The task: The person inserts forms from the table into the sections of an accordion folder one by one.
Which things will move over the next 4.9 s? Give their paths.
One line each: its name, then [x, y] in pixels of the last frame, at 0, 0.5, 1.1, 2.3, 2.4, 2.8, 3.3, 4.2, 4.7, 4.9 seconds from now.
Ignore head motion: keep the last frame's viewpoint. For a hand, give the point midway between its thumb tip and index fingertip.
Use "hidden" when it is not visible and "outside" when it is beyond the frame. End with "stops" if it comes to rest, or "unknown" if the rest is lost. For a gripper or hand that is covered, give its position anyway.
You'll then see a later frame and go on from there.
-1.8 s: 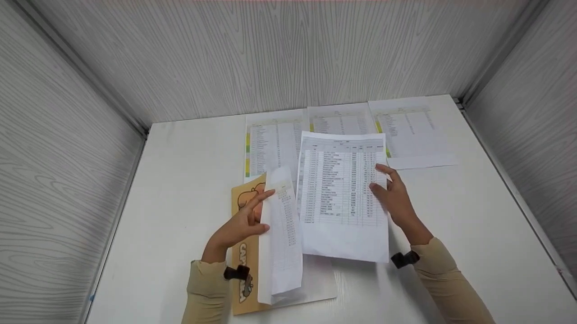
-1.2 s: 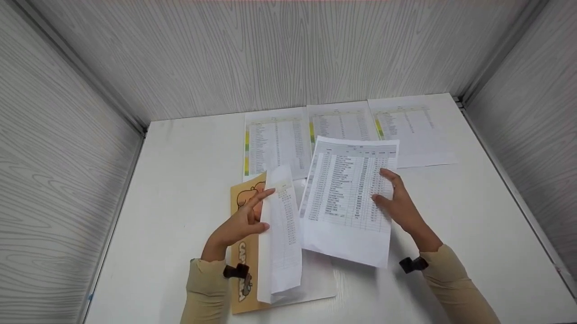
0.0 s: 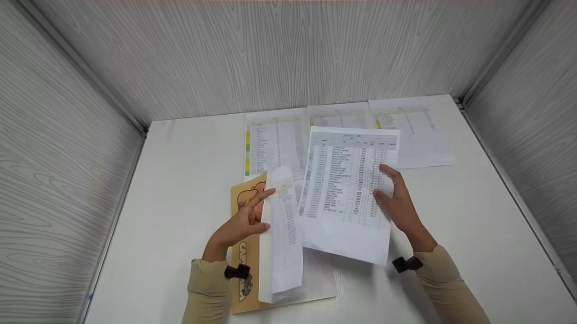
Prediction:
printed form with gray header: [349, 193] [343, 210] [344, 221] [333, 230] [331, 229] [323, 226] [313, 228] [308, 230] stops
right hand: [373, 173] [365, 185] [366, 194] [349, 201] [347, 200] [330, 197] [313, 199] [310, 205] [310, 207] [305, 208]

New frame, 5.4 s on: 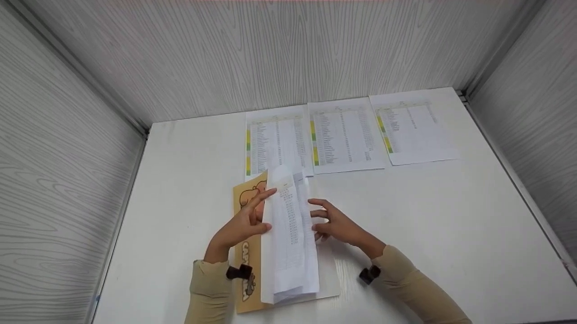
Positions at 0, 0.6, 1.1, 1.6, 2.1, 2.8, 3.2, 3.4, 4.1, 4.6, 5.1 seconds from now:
printed form with yellow-green stripe: [346, 134] [346, 134] [346, 134] [346, 134] [346, 134] [347, 148] [350, 165] [351, 174] stops
right hand: [306, 209] [302, 212] [330, 182] [350, 162] [357, 167] [364, 185] [372, 204] [376, 213] [373, 179] [371, 173] [371, 173]

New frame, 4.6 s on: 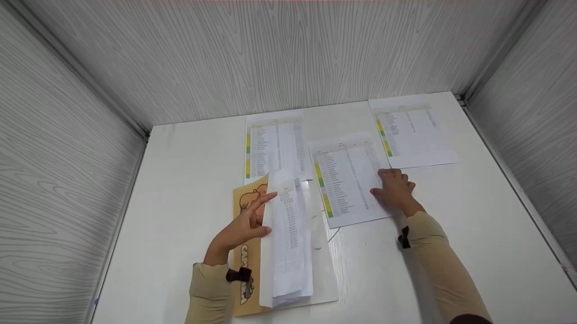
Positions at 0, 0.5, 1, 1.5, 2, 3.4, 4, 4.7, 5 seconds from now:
printed form with yellow-green stripe: [352, 177] [354, 177] [357, 179] [367, 180] [363, 172] [337, 212] [344, 226] [336, 228] [328, 230]
right hand: [371, 177] [371, 176] [377, 174] [386, 173] [387, 169] [360, 207] [362, 218] [344, 221] [332, 225]

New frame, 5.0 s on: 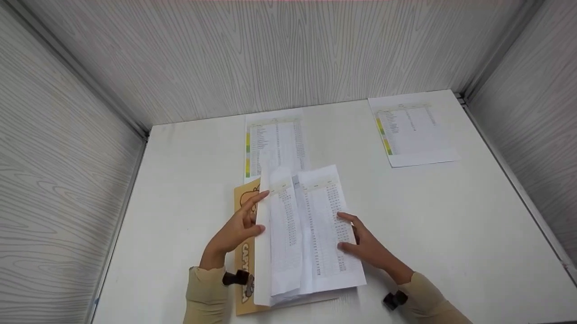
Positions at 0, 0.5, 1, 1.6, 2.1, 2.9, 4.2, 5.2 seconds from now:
printed form with yellow-green stripe: [329, 229] [329, 228] [319, 232] [314, 233] stops
half-filled form with yellow-green stripe: [412, 129] [412, 129] [412, 129] [412, 129] [412, 129] [412, 129] [404, 156] [394, 174]
right hand: [333, 224] [335, 205] [323, 210] [316, 207] [313, 208] [377, 162] [375, 195] [379, 200]

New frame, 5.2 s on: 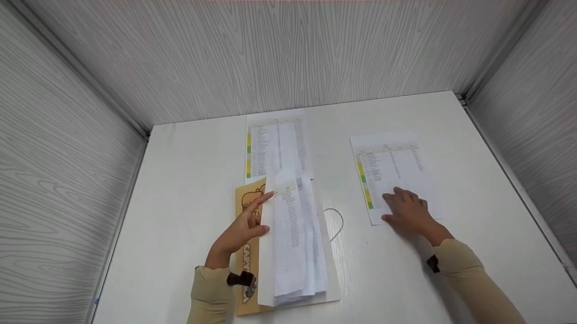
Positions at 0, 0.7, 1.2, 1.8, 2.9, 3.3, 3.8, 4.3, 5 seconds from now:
half-filled form with yellow-green stripe: [395, 176] [391, 188] [391, 187] [391, 187] [391, 191] [391, 186] [388, 191] [397, 189] [383, 175]
right hand: [379, 202] [402, 180] [406, 177] [407, 178] [405, 174] [403, 178] [407, 180] [414, 176] [404, 165]

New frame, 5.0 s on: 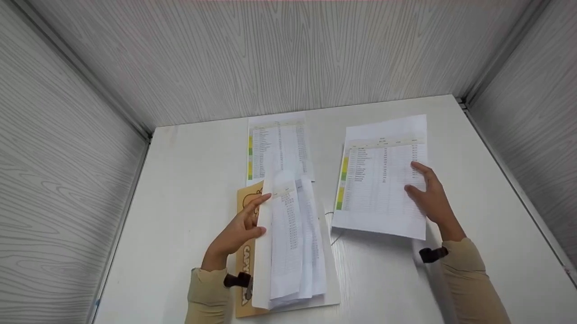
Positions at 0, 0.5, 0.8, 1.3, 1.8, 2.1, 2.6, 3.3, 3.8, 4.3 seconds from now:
half-filled form with yellow-green stripe: [383, 178] [363, 183] [357, 188] [353, 203] [354, 219] [354, 227] [348, 231] [340, 232] [337, 234] [329, 236]
right hand: [404, 168] [383, 174] [376, 179] [369, 190] [368, 203] [367, 211] [356, 215] [341, 215] [340, 215] [327, 214]

